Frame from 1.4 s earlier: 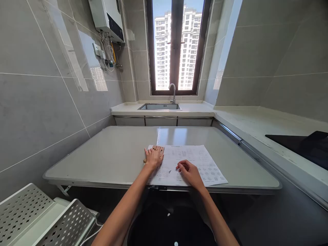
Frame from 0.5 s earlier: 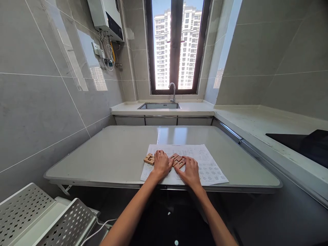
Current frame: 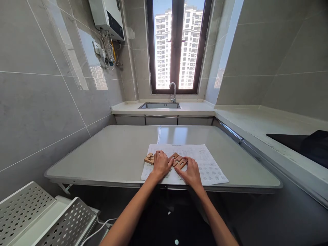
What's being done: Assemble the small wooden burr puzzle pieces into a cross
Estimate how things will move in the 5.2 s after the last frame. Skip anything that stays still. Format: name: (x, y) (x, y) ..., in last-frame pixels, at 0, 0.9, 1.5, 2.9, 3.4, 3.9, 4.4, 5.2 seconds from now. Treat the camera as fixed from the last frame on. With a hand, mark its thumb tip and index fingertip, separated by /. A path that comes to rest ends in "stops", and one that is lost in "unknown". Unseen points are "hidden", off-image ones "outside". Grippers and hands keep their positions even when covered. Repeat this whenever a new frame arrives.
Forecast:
left hand: (172, 158)/(167, 159) (180, 164)/(177, 164) (172, 156)/(173, 162) (173, 160)/(174, 165) (173, 160)/(174, 165) (175, 161)/(175, 168) stops
right hand: (177, 167)/(183, 159) (182, 161)/(189, 156) (184, 160)/(189, 155) (183, 165)/(184, 155) (183, 166)/(184, 155) (177, 171)/(181, 156) (178, 171)/(181, 156) (180, 169)/(180, 155)

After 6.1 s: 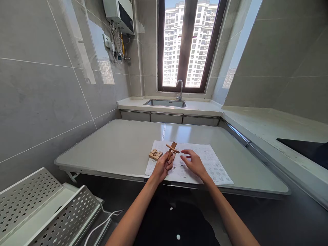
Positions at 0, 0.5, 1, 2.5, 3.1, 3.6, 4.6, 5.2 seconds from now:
dark wooden notched slat: (172, 150) (171, 150) (175, 152) (173, 150) (174, 153) (177, 152) (177, 153) (179, 154)
dark wooden notched slat: (173, 149) (171, 149) (175, 151) (171, 152) (172, 152) (176, 152) (178, 153) (179, 154)
dark wooden notched slat: (175, 158) (173, 162) (175, 168) (180, 153) (179, 153) (179, 152) (177, 153) (180, 155)
left hand: (170, 151)/(172, 155) (172, 153)/(174, 154) (177, 156)/(178, 156) (171, 153)/(172, 157) (173, 154)/(175, 158) (177, 160)/(180, 161) (179, 160)/(179, 166) (176, 155)/(178, 167)
right hand: (181, 155)/(180, 152) (173, 160)/(173, 158) (180, 158)/(183, 157) (182, 154)/(181, 152) (182, 154)/(180, 154) (183, 155)/(184, 156) (182, 155)/(181, 157) (185, 158)/(185, 162)

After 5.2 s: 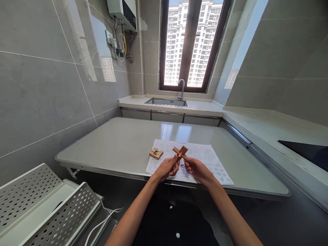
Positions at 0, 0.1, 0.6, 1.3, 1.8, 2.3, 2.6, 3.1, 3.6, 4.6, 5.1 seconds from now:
dark wooden notched slat: (180, 153) (182, 152) (203, 147) (208, 149) stops
dark wooden notched slat: (180, 153) (182, 152) (203, 147) (208, 149) stops
dark wooden notched slat: (181, 154) (183, 154) (203, 147) (208, 149) stops
light wooden notched block: (155, 156) (155, 156) (155, 156) (155, 156) (155, 156) (155, 156) (156, 155) (159, 155) (166, 161) stops
light wooden notched block: (158, 151) (158, 151) (158, 151) (158, 151) (158, 151) (158, 151) (160, 152) (161, 152) (171, 158) (172, 163) (176, 158)
light wooden notched block: (156, 153) (156, 153) (156, 153) (156, 153) (156, 153) (156, 153) (158, 153) (160, 154) (169, 159) (169, 163) (168, 165)
left hand: (177, 154)/(179, 166) (178, 155)/(181, 165) (179, 155)/(180, 165) (180, 156)/(180, 165) (180, 156)/(180, 165) (180, 159)/(179, 167) (164, 154)/(161, 151) (162, 153)/(157, 146) (171, 164)/(169, 152) (168, 170)/(164, 155) (166, 171)/(163, 156)
right hand: (186, 158)/(186, 161) (188, 157)/(188, 159) (203, 150)/(206, 150) (207, 150)/(210, 149) (200, 153)/(201, 155) (191, 160)/(191, 164) (191, 160)/(191, 164) (192, 159)/(191, 163) (192, 159)/(191, 163) (171, 170)/(172, 166) (175, 159)/(176, 161)

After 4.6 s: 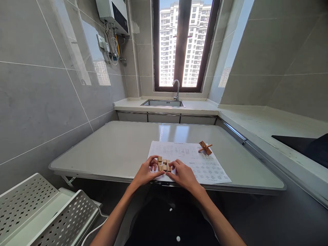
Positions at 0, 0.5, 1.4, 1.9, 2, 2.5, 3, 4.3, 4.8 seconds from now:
light wooden notched block: (169, 165) (172, 160) (169, 158) (161, 164) (160, 164) (159, 164) (159, 163) (158, 160) (158, 160)
right hand: (168, 172)/(170, 168) (171, 161)/(173, 163) (171, 160)/(170, 159) (164, 167)/(161, 164) (164, 167)/(162, 163) (163, 165)/(162, 163) (164, 165)/(163, 163) (168, 164)/(172, 164) (168, 169)/(169, 158)

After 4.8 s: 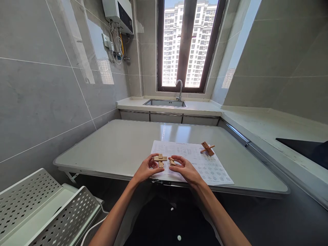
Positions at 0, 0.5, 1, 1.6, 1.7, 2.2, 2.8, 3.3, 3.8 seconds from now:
light wooden notched block: (172, 162) (172, 162) (167, 165) (165, 164) stops
left hand: (164, 170)/(161, 156) (164, 170)/(162, 156) (164, 171)/(162, 156) (164, 174)/(163, 157) (164, 174)/(162, 156) (165, 173)/(163, 157) (166, 175)/(165, 158) (166, 176)/(165, 159) (160, 162)/(163, 158)
right hand: (171, 168)/(172, 157) (171, 169)/(170, 158) (168, 165)/(165, 165) (167, 162)/(162, 165) (167, 162)/(162, 166) (166, 162)/(162, 163) (165, 162)/(160, 166) stops

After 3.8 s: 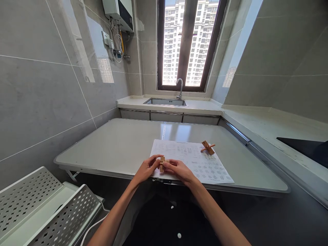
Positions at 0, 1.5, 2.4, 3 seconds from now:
light wooden notched block: (162, 165) (163, 165) (164, 161) (209, 157)
light wooden notched block: (161, 161) (162, 162) (163, 160) (209, 156)
light wooden notched block: (165, 163) (164, 164) (165, 161) (210, 157)
left hand: (160, 161)/(164, 157) (167, 174)/(166, 158) (165, 170)/(163, 153) (163, 162)/(164, 159)
right hand: (164, 163)/(160, 163) (165, 162)/(160, 166) (170, 157)/(167, 164) (214, 155)/(214, 162)

